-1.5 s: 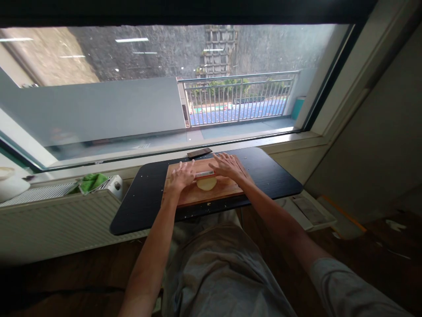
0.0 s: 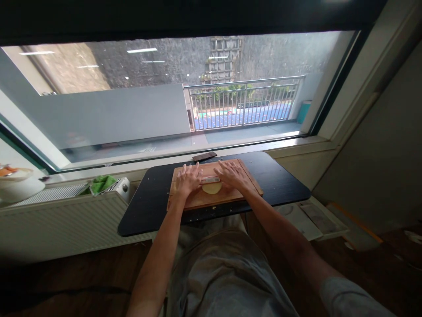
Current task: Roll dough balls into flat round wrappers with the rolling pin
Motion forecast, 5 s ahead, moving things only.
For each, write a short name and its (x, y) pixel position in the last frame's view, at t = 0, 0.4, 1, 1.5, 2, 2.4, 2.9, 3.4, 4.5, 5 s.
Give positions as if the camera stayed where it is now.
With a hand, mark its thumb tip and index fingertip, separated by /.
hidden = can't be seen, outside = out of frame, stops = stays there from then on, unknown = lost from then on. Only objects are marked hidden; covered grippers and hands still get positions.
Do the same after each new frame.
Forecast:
wooden rolling pin with red and white label: (209, 180) (209, 178) (210, 185) (209, 180) (209, 176) (208, 176) (209, 181) (209, 182) (217, 159) (216, 161)
left hand: (201, 172)/(198, 163) (201, 170)/(198, 162) (201, 183)/(200, 176) (202, 173)/(198, 162) (201, 165)/(198, 156) (199, 168)/(198, 158) (200, 178)/(200, 170) (200, 178)/(200, 174) (209, 176)/(212, 173) (216, 183)/(212, 179)

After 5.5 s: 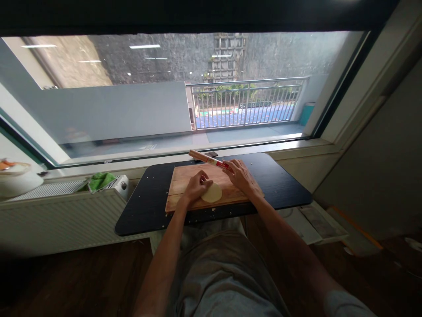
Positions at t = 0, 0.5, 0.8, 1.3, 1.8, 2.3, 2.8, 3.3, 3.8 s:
flat round piece of pale dough: (212, 193) (210, 184) (210, 185) (211, 187) (212, 189) (212, 188) stops
left hand: (211, 180)/(207, 179) (202, 176)/(204, 177) (203, 178)/(204, 179) (206, 180)/(205, 183) (206, 181)/(207, 183) (208, 180)/(209, 181) (207, 179)/(207, 181) stops
right hand: (224, 169)/(222, 163) (224, 169)/(222, 163) (223, 169)/(220, 163) (217, 165)/(213, 159) (220, 165)/(215, 160) (222, 164)/(218, 159) (221, 166)/(217, 161) stops

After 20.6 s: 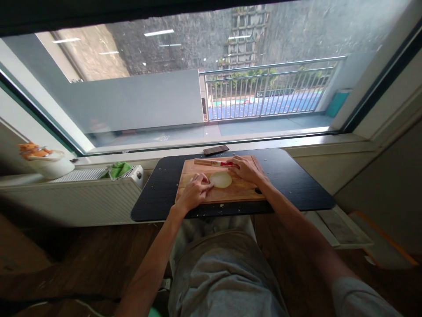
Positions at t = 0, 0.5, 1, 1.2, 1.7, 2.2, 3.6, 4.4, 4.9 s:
wooden rolling pin with red and white label: (220, 164) (220, 163) (220, 163) (219, 165) (225, 179) (224, 184) (222, 169) (225, 180) (223, 176)
left hand: (209, 187)/(216, 186) (205, 189)/(216, 185) (206, 190)/(216, 186) (202, 181)/(210, 179) (207, 172)/(212, 173) (210, 177)/(212, 175) (206, 157)/(207, 159) (211, 174)/(212, 175) (208, 168)/(208, 170)
right hand: (229, 166)/(224, 162) (229, 166)/(225, 162) (229, 166)/(225, 162) (228, 167)/(224, 162) (235, 177)/(231, 176) (233, 174)/(236, 178) (235, 151)/(233, 154) (237, 171)/(234, 163) (234, 163)/(234, 157)

